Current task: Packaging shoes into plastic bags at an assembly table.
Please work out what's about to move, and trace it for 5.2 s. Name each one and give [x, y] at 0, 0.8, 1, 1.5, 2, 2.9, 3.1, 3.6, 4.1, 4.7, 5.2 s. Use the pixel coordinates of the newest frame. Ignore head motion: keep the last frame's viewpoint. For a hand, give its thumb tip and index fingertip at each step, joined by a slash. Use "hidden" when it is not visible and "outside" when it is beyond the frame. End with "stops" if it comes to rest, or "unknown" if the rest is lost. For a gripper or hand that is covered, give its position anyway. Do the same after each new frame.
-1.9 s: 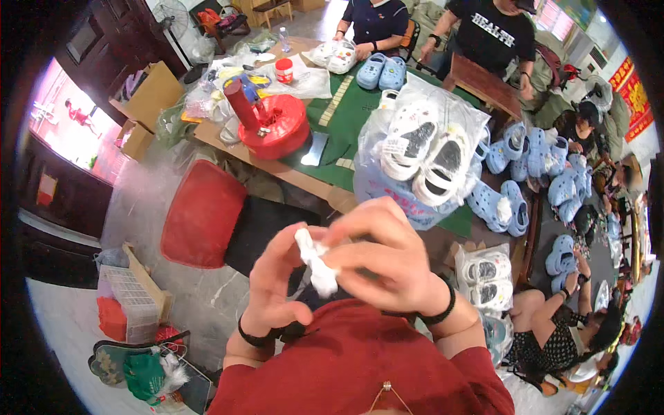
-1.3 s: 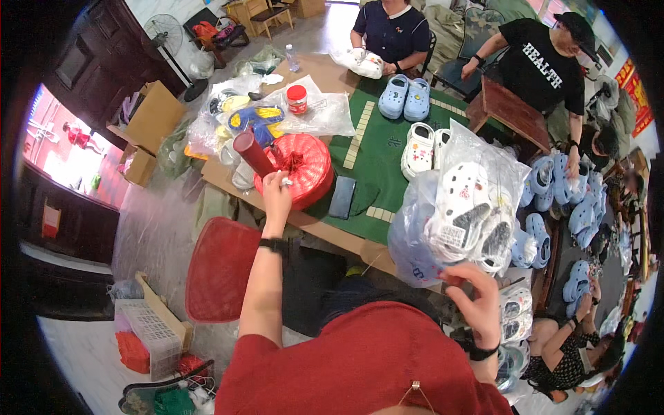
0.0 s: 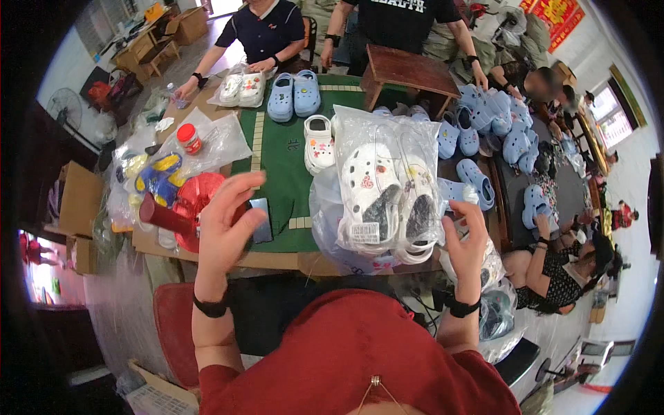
bagged pair of white clogs: [387, 190] [387, 190] [387, 190] [387, 187] [390, 188] [394, 189] [408, 198] [389, 189] [388, 177] [518, 298] [499, 319]
left hand: [261, 212]/[258, 182] [510, 317]/[493, 278] [490, 286]/[480, 251] [335, 237]/[338, 218] [352, 251]/[344, 218] [320, 272]/[327, 234] [332, 240]/[327, 204] [342, 240]/[335, 205] [340, 230]/[331, 199] [311, 207]/[300, 189] [313, 215]/[300, 195]
right hand: [448, 220]/[453, 209] [476, 240]/[476, 234] [463, 243]/[468, 230] [429, 250]/[438, 213] [409, 266]/[438, 212] [433, 268]/[444, 240] [428, 249]/[446, 220] [371, 233]/[397, 208] [362, 238]/[377, 219] [500, 316]/[516, 314] [480, 337]/[489, 330]

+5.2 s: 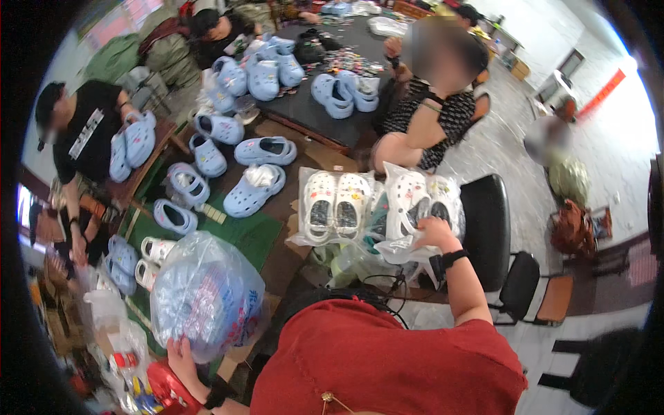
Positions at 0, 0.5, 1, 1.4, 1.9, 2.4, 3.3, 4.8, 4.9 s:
bagged pair of white clogs: [420, 211] [422, 201] [422, 185] stops
blue clog stuffed with plastic: [254, 190] [254, 190] [254, 188] [255, 200] [265, 172] [257, 160] [257, 160] [248, 167] [247, 166]
blue clog with dark insole: [266, 151] [266, 151] [266, 151] [266, 151] [266, 151] [265, 145] [260, 192] [261, 198] [261, 198]
left hand: [184, 340]/[170, 335] [207, 336]/[184, 333] [211, 341]/[185, 337] [212, 343]/[185, 340] [213, 340]/[186, 334] [219, 349]/[189, 344] stops
right hand: [417, 248]/[421, 231] [381, 215]/[382, 195] [277, 174]/[276, 155] [268, 202]/[279, 187] [281, 174]/[289, 166] [279, 173]/[283, 145] [269, 174]/[268, 177] [276, 198]/[257, 173] [275, 198]/[257, 174]

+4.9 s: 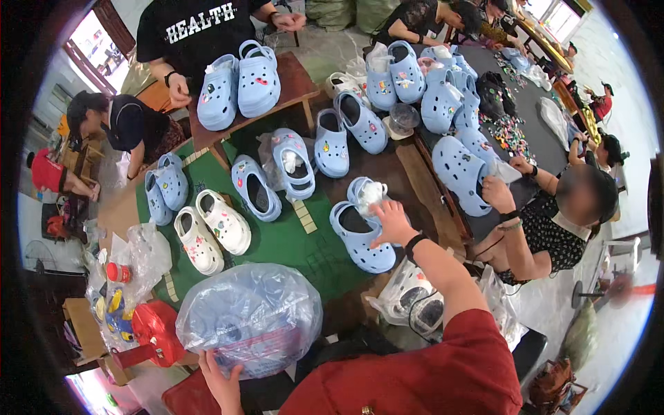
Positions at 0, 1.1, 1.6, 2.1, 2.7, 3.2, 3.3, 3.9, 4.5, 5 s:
blue clog stuffed with plastic: [367, 195] [370, 227] [371, 226] [369, 229] [371, 211] [394, 156] [401, 133] [361, 190] [383, 135] [368, 99]
blue clog with dark insole: [362, 237] [343, 253] [342, 254] [341, 251] [330, 228] [347, 160] [354, 132] [316, 206] [336, 136] [329, 109]
right hand: [374, 245]/[372, 210] [352, 246]/[358, 242] [356, 280]/[345, 248] [352, 266]/[349, 252] [344, 255]/[346, 237] [357, 186]/[363, 165] [361, 153]/[368, 131] [329, 228]/[333, 206] [343, 153]/[352, 131] [331, 120]/[337, 97]

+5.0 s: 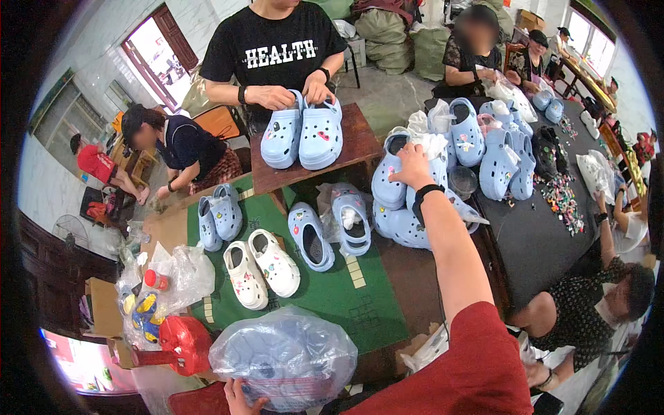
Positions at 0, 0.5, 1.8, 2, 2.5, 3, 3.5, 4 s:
blue clog stuffed with plastic: [431, 161] [428, 183] [403, 196] stops
white clog with pink charms: [245, 275] [245, 275] [245, 275] [245, 275] [245, 275] [250, 275] [210, 250] [219, 351]
white clog with green charm: [274, 262] [274, 262] [274, 262] [274, 262] [274, 262] [281, 261] [254, 253] [221, 389]
left hand: [261, 398]/[238, 379] [261, 397]/[236, 376] [270, 395]/[241, 375] [272, 396]/[243, 376] [275, 397]/[246, 377] [280, 397]/[251, 379] [280, 397]/[251, 380] [207, 414]/[176, 367]
right hand: [393, 180]/[400, 156] [415, 185]/[418, 165] [336, 272]/[330, 256] [336, 273]/[321, 258] [288, 270]/[276, 256] [269, 275]/[255, 258] [248, 248]/[241, 243] [243, 374]/[247, 352]

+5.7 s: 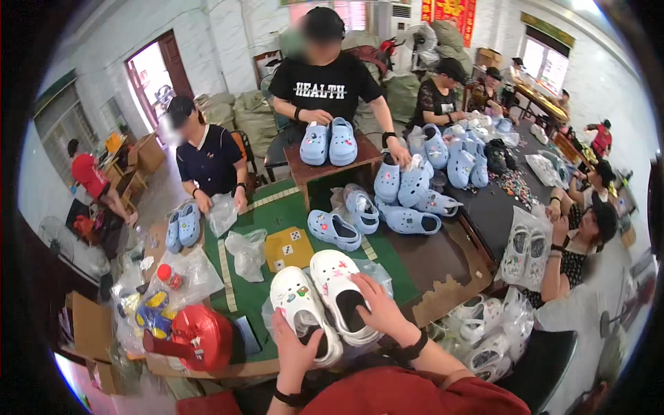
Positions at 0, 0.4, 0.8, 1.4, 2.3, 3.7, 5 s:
white clog with pink charms: [344, 294] [334, 300] [343, 305] [339, 307] [330, 317] [331, 331] [331, 331]
white clog with green charm: [304, 313] [305, 309] [304, 309] [302, 312] [302, 312] [292, 300] [294, 341]
clear plastic bag: [305, 320] [305, 320] [305, 320] [305, 320] [305, 320] [301, 319] [328, 328]
right hand: [360, 311]/[355, 277] [359, 301]/[354, 273] [359, 300]/[354, 273] [360, 298]/[356, 270] [356, 300]/[351, 273] [308, 337]/[313, 333] [350, 358]/[330, 334]

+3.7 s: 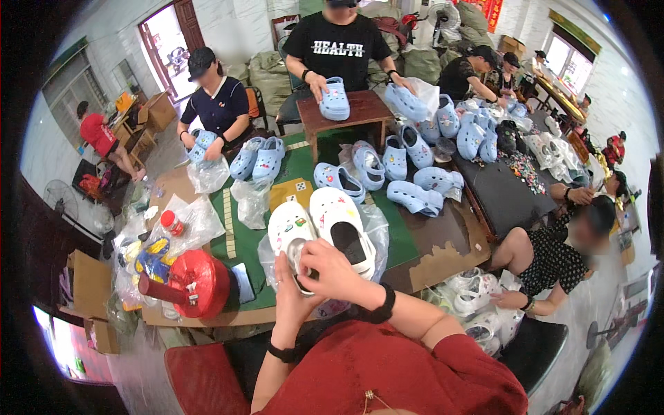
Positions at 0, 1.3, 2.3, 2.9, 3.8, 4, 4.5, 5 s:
clear plastic bag: [298, 254] [324, 259] [305, 259] [323, 247] [306, 247] [316, 248] [294, 252] [320, 247]
left hand: [327, 292]/[282, 255] [296, 275]/[289, 251] [291, 271]/[291, 252] [270, 267]/[253, 247] [270, 258]/[256, 236] [251, 260]/[247, 247] [244, 272]/[239, 261] [276, 287]/[266, 255]
right hand: [303, 275]/[308, 271] [343, 294]/[325, 267] [325, 303]/[323, 247] [373, 233]/[373, 218] [356, 233]/[351, 230] [368, 215]/[360, 214] [355, 239]/[360, 232] [377, 206]/[372, 201]

